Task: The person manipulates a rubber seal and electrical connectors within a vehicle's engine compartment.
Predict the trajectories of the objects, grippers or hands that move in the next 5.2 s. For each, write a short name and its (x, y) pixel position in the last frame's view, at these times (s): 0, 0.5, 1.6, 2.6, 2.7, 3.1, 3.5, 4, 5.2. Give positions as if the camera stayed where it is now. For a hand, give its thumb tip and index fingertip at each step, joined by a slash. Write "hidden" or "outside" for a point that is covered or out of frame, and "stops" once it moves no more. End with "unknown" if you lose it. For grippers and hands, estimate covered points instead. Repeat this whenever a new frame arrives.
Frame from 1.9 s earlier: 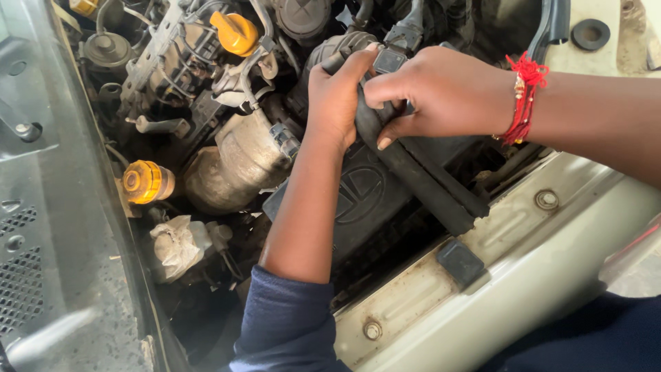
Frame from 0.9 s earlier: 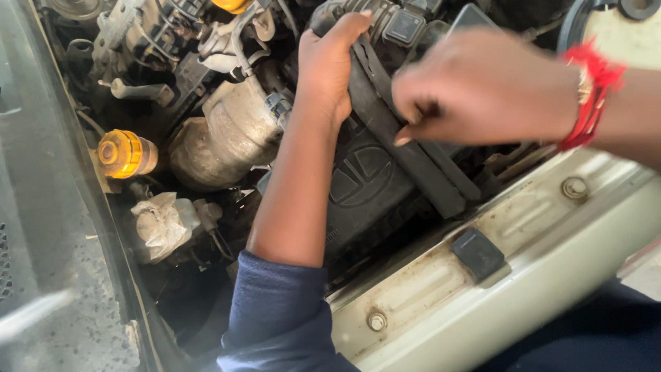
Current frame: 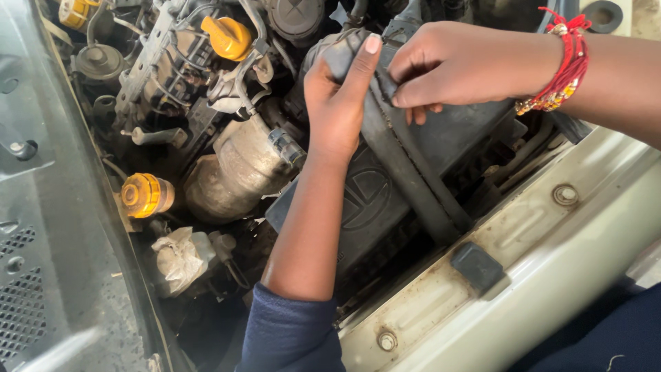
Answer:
dark grey rubber seal: (395, 145) (392, 149) (396, 148) (387, 151) (388, 153) (394, 152) (392, 157) (396, 117) (409, 83)
left hand: (372, 44)/(372, 63) (361, 49)/(362, 49) (345, 41)/(359, 49) (342, 47)/(355, 63) (343, 45)/(355, 63) (343, 48)/(354, 71) (343, 52)/(355, 57) (382, 65)/(355, 42) (436, 91)/(416, 89)
right hand: (399, 102)/(417, 111) (406, 94)/(392, 87) (401, 167)/(390, 115) (411, 172)/(427, 140) (413, 174)/(426, 138) (407, 128)/(423, 112) (390, 127)/(410, 100) (412, 93)/(426, 86) (407, 47)/(424, 53)

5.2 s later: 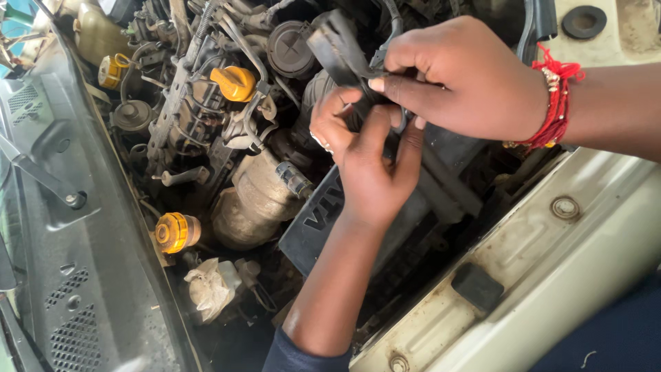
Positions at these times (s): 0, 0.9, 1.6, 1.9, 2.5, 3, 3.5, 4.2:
dark grey rubber seal: (390, 119) (413, 118) (409, 121) (416, 125) (408, 128) (412, 126) (415, 131) (412, 133)
left hand: (420, 121)/(399, 122) (430, 127)/(399, 92) (420, 138)/(399, 109) (419, 134)/(407, 107) (396, 121)/(398, 110) (397, 118)/(394, 108) (409, 121)/(404, 114) (406, 118)/(402, 111)
right hand: (382, 89)/(401, 90) (386, 68)/(395, 65) (385, 71)/(391, 69) (386, 81)/(394, 76) (387, 85)/(392, 71) (422, 116)/(416, 104) (441, 109)/(434, 103) (451, 151)/(422, 123)

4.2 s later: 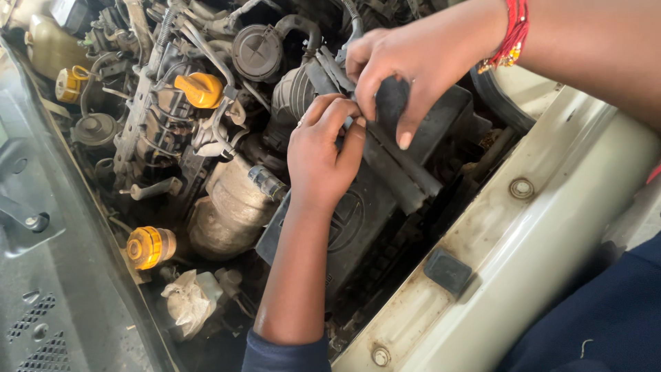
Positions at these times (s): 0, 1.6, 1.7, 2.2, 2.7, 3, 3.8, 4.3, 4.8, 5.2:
dark grey rubber seal: (370, 132) (365, 96) (355, 89) (348, 100) (359, 116) (362, 123) (361, 120) (355, 120) stops
left hand: (362, 119)/(358, 112) (379, 132)/(368, 133) (364, 127)/(355, 132) (349, 129)/(352, 110) (368, 130)/(357, 117) (371, 130)/(363, 123) (358, 120)/(354, 118) (347, 119)/(350, 114) (351, 118)/(350, 116) (345, 124)/(347, 116)
right hand: (407, 147)/(379, 122) (374, 42)/(376, 30) (374, 53)/(374, 41) (373, 124)/(372, 107) (403, 161)/(375, 111) (413, 163)/(376, 120) (394, 158)/(395, 130) (394, 144)/(401, 131) (407, 165)/(391, 131) (410, 152)/(410, 145)

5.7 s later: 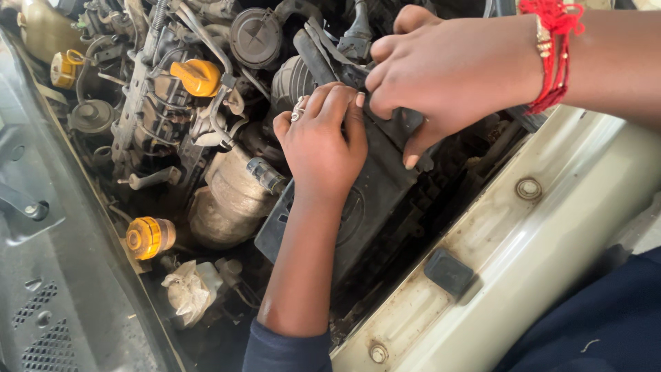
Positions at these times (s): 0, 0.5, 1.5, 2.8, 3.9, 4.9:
dark grey rubber seal: (364, 103) (356, 101) hidden (378, 136) (384, 134) (364, 150)
left hand: (354, 98)/(352, 101) (352, 97)/(347, 93) (430, 121)/(423, 105) (384, 129)/(377, 121) (379, 125)/(368, 121) (367, 162)/(364, 132)
right hand: (421, 165)/(398, 116) (419, 151)/(421, 133) (416, 148)/(405, 119) (435, 226)/(439, 182) (482, 199)/(479, 199) (403, 184)/(388, 174)

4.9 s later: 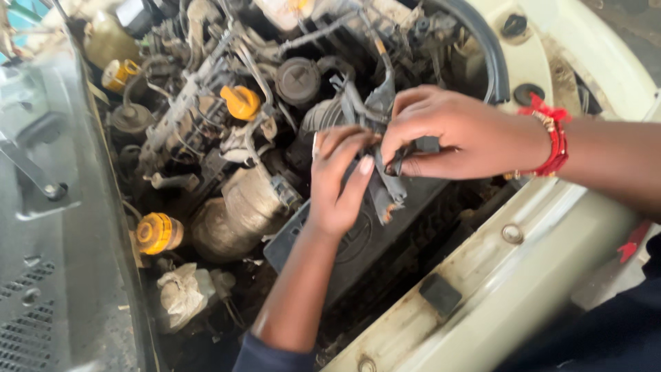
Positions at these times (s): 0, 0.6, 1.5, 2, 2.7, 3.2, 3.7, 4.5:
dark grey rubber seal: (372, 150) (402, 268) (314, 297) (329, 272) (314, 252) (301, 248) (289, 244) (304, 235)
left hand: (372, 161)/(372, 140) (441, 285)/(390, 224) (270, 316)/(266, 312) (289, 287)/(301, 257) (315, 276)/(291, 256) (313, 271)/(278, 241) (302, 266)/(258, 247) (311, 268)/(264, 248)
right hand: (400, 179)/(389, 168) (426, 258)/(434, 244) (400, 117)/(406, 146) (361, 195)/(368, 220) (351, 260)/(346, 252) (341, 259)/(335, 219) (337, 262)/(329, 230) (347, 248)/(352, 252)

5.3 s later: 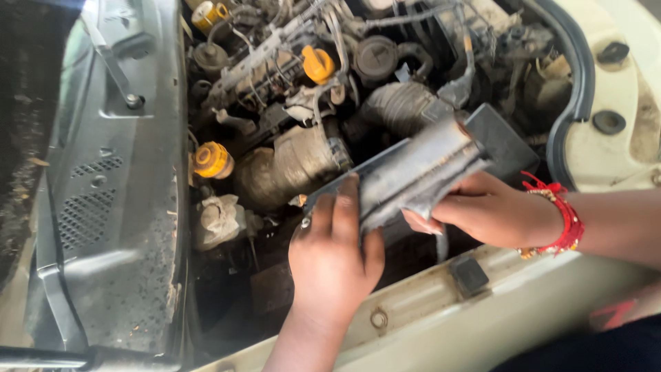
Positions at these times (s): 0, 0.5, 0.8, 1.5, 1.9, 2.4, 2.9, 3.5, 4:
dark grey rubber seal: (380, 188) (366, 192) (351, 190) (315, 181) (315, 179) (296, 166) (293, 173) (302, 191) (269, 164)
thin rubber strip: (439, 207) (443, 194) (440, 194) (472, 146) (470, 148) (487, 102) (466, 106) (441, 128) (435, 213)
left hand: (372, 227)/(350, 176) (353, 227)/(331, 179) (334, 223)/(310, 177) (316, 213)/(285, 178) (318, 210)/(289, 182) (303, 201)/(289, 196) (284, 192)/(285, 197) (321, 204)/(286, 219) (283, 191)/(241, 155)
right hand: (422, 208)/(438, 228) (444, 215)/(467, 216) (448, 207)/(460, 219) (482, 160)/(487, 173) (481, 172)/(492, 180) (519, 48)/(521, 52) (474, 130)/(468, 140) (461, 141)/(449, 150) (465, 193)/(434, 196)

